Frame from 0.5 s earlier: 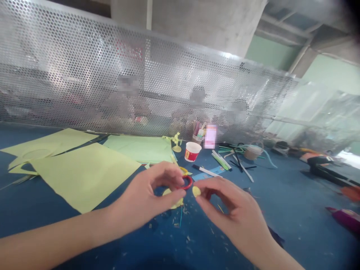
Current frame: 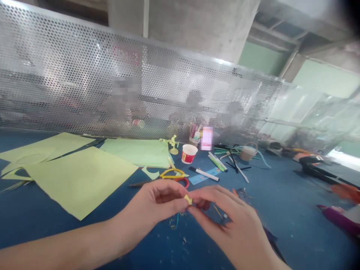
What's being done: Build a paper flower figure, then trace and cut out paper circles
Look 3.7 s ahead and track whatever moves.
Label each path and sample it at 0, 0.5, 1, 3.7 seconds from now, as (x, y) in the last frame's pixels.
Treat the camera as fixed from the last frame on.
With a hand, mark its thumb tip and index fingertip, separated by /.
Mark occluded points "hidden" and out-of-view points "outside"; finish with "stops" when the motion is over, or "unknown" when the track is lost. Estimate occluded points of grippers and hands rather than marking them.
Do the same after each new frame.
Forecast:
small yellow paper bud: (188, 200) (189, 202) (190, 204) (176, 192)
left hand: (189, 202)/(188, 196) (190, 202)/(190, 197) (192, 207)/(192, 201) (175, 195)/(178, 192)
right hand: (196, 207)/(191, 201) (195, 210)/(191, 206) (197, 208)/(193, 210) unknown

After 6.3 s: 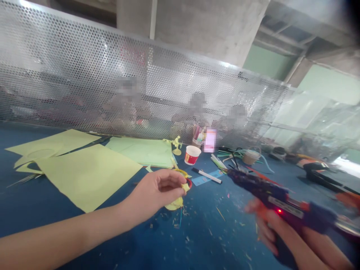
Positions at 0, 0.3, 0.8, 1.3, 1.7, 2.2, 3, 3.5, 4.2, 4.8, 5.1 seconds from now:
small yellow paper bud: (186, 187) (183, 182) (184, 176) (182, 178) (197, 170) (192, 177) (190, 179) (189, 179) (188, 181) stops
yellow paper flower figure with round base: (174, 203) (174, 203) (174, 203) (174, 203) (174, 203) (178, 197) (177, 190) (180, 198) stops
blue hot glue gun: (281, 206) (242, 204) stops
left hand: (186, 190)/(185, 185) (184, 183)/(184, 181) (185, 179)/(184, 176) (182, 183)/(181, 182) (166, 183)/(172, 181) (173, 201)/(180, 191) (178, 196)/(182, 183) (177, 204)/(183, 177) (177, 205)/(183, 180) stops
right hand: (259, 212)/(247, 210) (239, 206)/(243, 205) (187, 184)/(192, 180) (184, 185)/(185, 180) (198, 173)/(199, 169) (193, 179)/(194, 177) (190, 182)/(191, 180) (191, 182)/(191, 180) (190, 183)/(189, 181) stops

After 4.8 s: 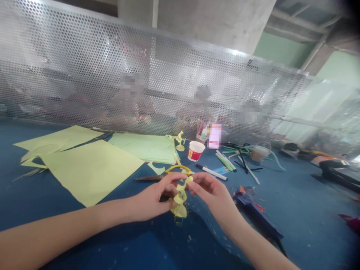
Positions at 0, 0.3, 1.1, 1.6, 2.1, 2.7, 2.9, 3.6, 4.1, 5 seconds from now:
small yellow paper bud: (190, 180) (189, 179) (185, 181) (183, 180) (185, 186) (184, 186) (185, 187) (184, 189) (185, 190) (186, 192)
yellow paper flower figure with round base: (179, 201) (180, 201) (180, 203) (171, 206) (165, 213) (163, 216) (162, 216) (162, 216) (164, 217) (165, 218)
left hand: (176, 203)/(185, 179) (175, 205)/(185, 180) (184, 200)/(183, 178) (181, 185)/(184, 178) (186, 193)/(189, 186) (185, 189)/(190, 187) (186, 191)/(191, 186) (187, 191)/(191, 187) (186, 193)/(190, 188) (187, 195)/(191, 191)
right hand: (190, 183)/(191, 182) (190, 183)/(190, 181) (187, 186)/(191, 185) (189, 185)/(190, 184) (190, 188)/(187, 183) (190, 188)/(187, 186) (190, 187)/(185, 182) (188, 188)/(187, 184) (188, 190)/(186, 186) (190, 195)/(186, 188)

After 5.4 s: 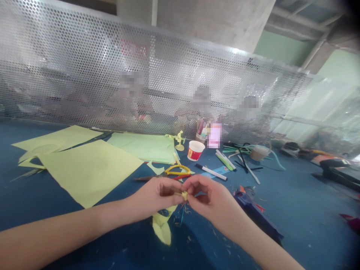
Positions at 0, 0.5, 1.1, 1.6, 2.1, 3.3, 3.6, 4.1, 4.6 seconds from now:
small yellow paper bud: (184, 195) (183, 192) (180, 192) (179, 193) (181, 190) (194, 173) (194, 164) (196, 111) hidden
yellow paper flower figure with round base: (163, 224) (162, 222) (160, 222) (159, 223) (165, 219) (180, 192) (179, 180) (191, 121) (183, 131)
left hand: (185, 201)/(190, 194) (184, 196)/(189, 189) (182, 198)/(188, 190) (182, 197)/(186, 192) (181, 196)/(186, 188) (169, 171)/(177, 179) (163, 169)/(171, 177) (164, 171)/(166, 174) (164, 173)/(166, 172)
right hand: (189, 198)/(184, 191) (188, 193)/(186, 189) (186, 197)/(183, 193) (183, 193)/(184, 191) (188, 182)/(186, 184) (183, 186)/(177, 187) (183, 176)/(181, 183) (191, 120)/(191, 121) (184, 130)/(184, 130)

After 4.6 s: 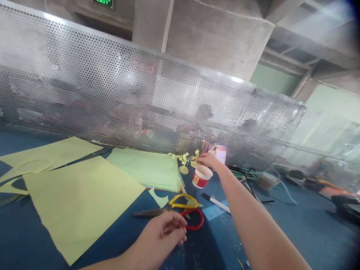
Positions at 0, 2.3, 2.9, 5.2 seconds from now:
yellow paper flower figure with round base: (195, 159) hidden (192, 168) (192, 168)
large yellow paper sheet: (80, 201) (80, 201) (80, 201) (68, 207)
left hand: (185, 232)/(187, 228) (182, 233)/(185, 233) (181, 238)/(185, 237) (120, 209)/(128, 185)

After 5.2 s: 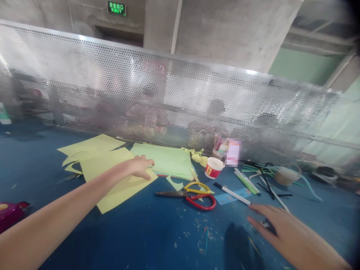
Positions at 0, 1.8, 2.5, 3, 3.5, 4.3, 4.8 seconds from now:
large yellow paper sheet: (115, 178) (181, 224) (170, 212) (173, 227) stops
red and yellow scissors: (191, 195) (241, 183) (240, 181) stops
red and white paper cup: (214, 168) (214, 168) (217, 166) (221, 187) (234, 183) (219, 210) (200, 180)
left hand: (151, 179)/(153, 166) (211, 188)/(209, 191) (212, 223)/(210, 216) (199, 219)/(204, 211) (194, 198)/(193, 199) (213, 214)/(226, 198) (208, 186)/(201, 173)
right hand: (252, 219)/(250, 209) (245, 185)/(245, 181) (223, 164)/(226, 165) (231, 176)/(219, 172) (241, 176)/(225, 177) (220, 187)/(213, 188) (236, 180)/(229, 184)

